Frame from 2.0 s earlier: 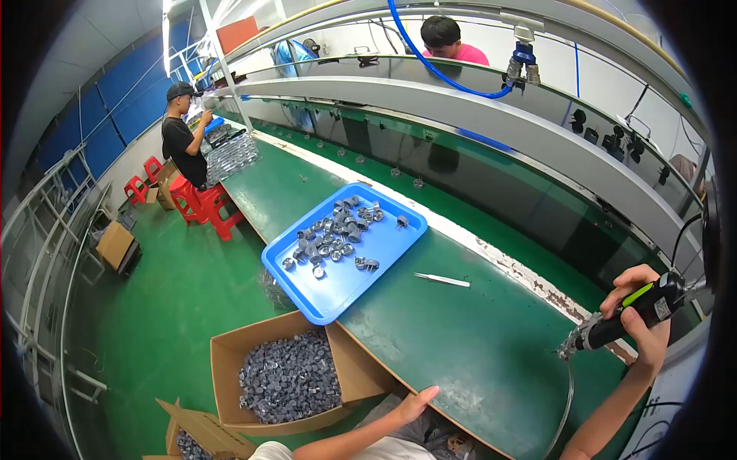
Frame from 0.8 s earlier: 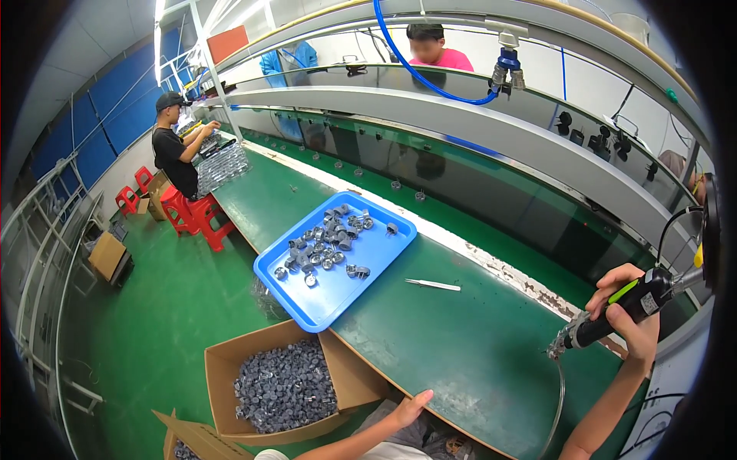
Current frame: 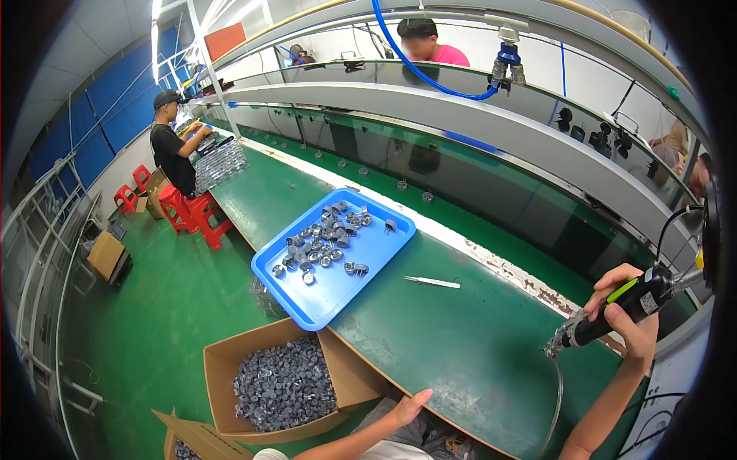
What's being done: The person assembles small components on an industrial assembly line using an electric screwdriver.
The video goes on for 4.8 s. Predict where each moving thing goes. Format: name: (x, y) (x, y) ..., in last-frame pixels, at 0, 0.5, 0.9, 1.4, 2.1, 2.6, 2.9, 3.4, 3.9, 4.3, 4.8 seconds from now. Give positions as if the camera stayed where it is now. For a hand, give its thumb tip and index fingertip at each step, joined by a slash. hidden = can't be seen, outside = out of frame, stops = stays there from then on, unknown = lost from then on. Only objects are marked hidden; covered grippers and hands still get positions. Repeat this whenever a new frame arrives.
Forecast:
black electric screwdriver: (618, 312) (618, 312) (618, 312) (618, 312) (618, 311) (619, 310) (613, 307) (635, 292) (654, 278) (659, 278) (639, 287)
small round gray component: (427, 197) (427, 197) (427, 197) (427, 197) (427, 197) (427, 197) (427, 197) (427, 197) (427, 197) (511, 225) (557, 318)
left hand: (422, 390)/(429, 381) (422, 390)/(432, 377) (423, 390)/(432, 379) (423, 390)/(432, 378) (424, 390)/(433, 381) (425, 388)/(434, 383) (423, 387)/(432, 382) (423, 435)/(424, 432) (462, 230)/(460, 220) (472, 222)/(465, 218) (515, 337)/(519, 330)

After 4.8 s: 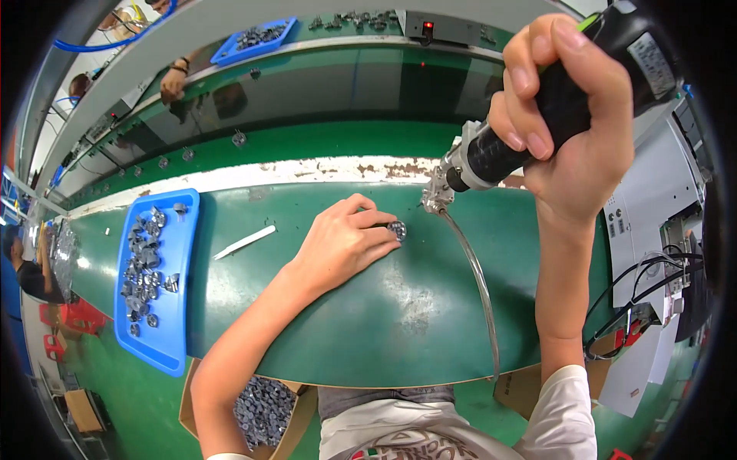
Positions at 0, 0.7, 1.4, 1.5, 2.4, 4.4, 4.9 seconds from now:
black electric screwdriver: (553, 106) (478, 139) (463, 142) (465, 142) (515, 129) (454, 144) (441, 137)
left hand: (388, 241)/(388, 231) (373, 252)/(392, 238) (384, 250)/(395, 237) (385, 250)/(395, 238) (387, 236)/(389, 225) unknown
right hand: (581, 37)/(541, 55) (512, 75)/(485, 103) (492, 75)/(466, 105) (491, 70)/(466, 99) (552, 57)/(528, 82) (455, 43)/(436, 81) (441, 30)/(420, 67)

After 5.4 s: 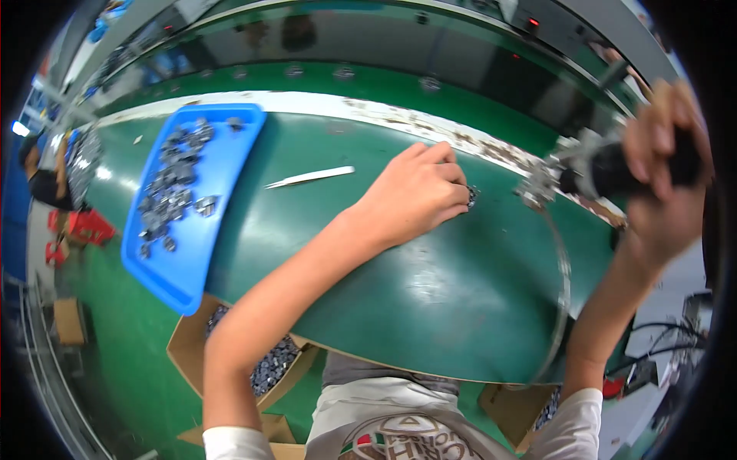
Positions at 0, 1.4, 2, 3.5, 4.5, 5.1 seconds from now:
black electric screwdriver: (633, 161) (632, 187) (611, 181) (647, 173) (607, 165) (654, 168)
small round gray component: (470, 195) (483, 229) (485, 229) (477, 217) (475, 213) (460, 214)
left hand: (455, 208)/(458, 196) (476, 247)/(483, 219) (479, 246)/(480, 219) (482, 242)/(463, 206) (483, 239)/(458, 204) (460, 231)/(440, 203)

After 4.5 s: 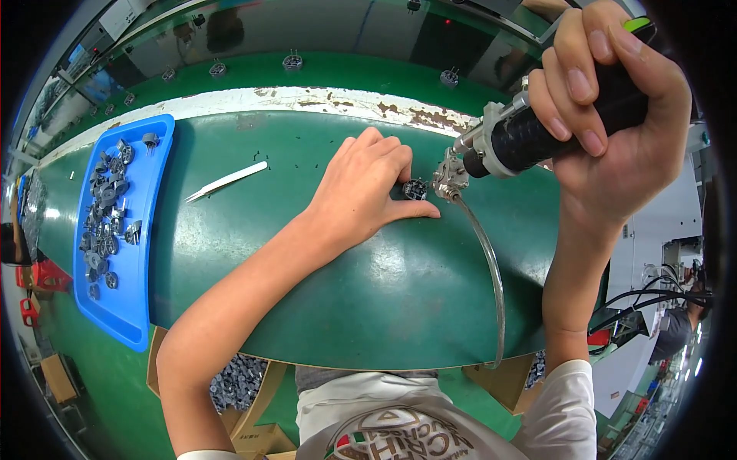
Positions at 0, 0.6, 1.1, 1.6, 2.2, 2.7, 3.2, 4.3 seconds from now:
black electric screwdriver: (570, 113) (635, 113) (669, 106) (679, 114) (591, 97) (568, 90) hidden hidden
small round gray component: (415, 189) (397, 192) hidden hidden hidden hidden hidden hidden
small round gray component: (293, 62) (293, 62) (293, 62) (362, 66) (425, 188) (424, 188) (420, 186) hidden
left hand: (428, 215)/(393, 182) (400, 211)/(372, 183) (225, 124)/(211, 104) (362, 87)/(346, 71) (415, 207)/(416, 176) (417, 208)/(415, 175) (416, 208)/(408, 173) unknown

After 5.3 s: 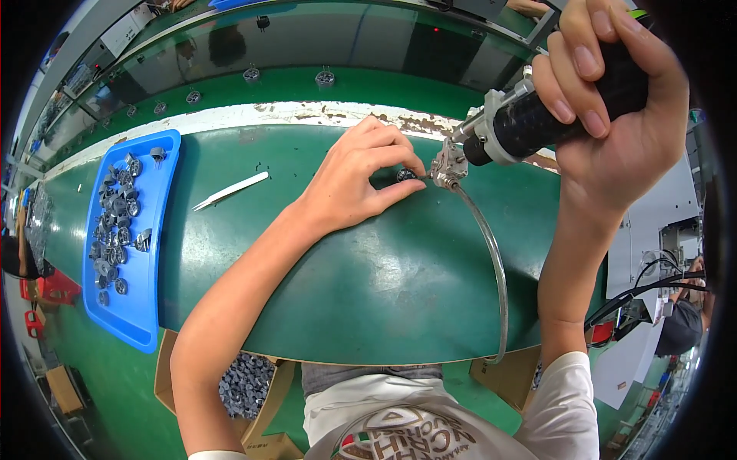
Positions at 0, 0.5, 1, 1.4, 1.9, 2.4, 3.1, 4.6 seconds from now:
black electric screwdriver: hidden hidden hidden hidden (536, 83) (506, 56) (620, 91) (534, 97)
small round gray component: (192, 98) (192, 98) (192, 98) (192, 98) (192, 98) (192, 98) (192, 98) (418, 194)
left hand: (414, 188)/(415, 166) (410, 184)/(411, 174) (412, 187)/(410, 167) (410, 196)/(406, 167) (411, 196)/(403, 171) (414, 194)/(405, 171) (173, 174)/(164, 155) (410, 209)/(409, 181)

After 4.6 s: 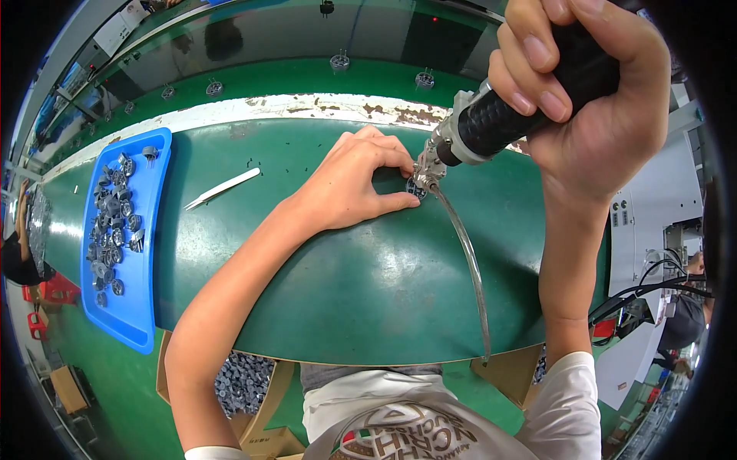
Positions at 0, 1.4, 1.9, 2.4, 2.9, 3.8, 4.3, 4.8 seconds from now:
black electric screwdriver: (541, 86) (598, 81) (566, 85) (561, 79) (518, 44) (648, 85) (633, 89) (552, 77)
small round gray component: (416, 189) (401, 178) (403, 177) (404, 178) (406, 177) hidden hidden hidden
small round gray component: (214, 87) (214, 87) (214, 87) (214, 87) (214, 87) (214, 87) (431, 153) (420, 175)
left hand: (409, 203)/(407, 174) (413, 195)/(384, 169) (413, 194)/(384, 170) (412, 194)/(385, 169) (412, 191)/(384, 172) (274, 94)/(255, 80) (396, 172)/(409, 124) (411, 203)/(417, 145)
right hand: outside/(533, 3) (634, 28)/(601, 32) outside/(561, 20) outside/(544, 12) outside unknown

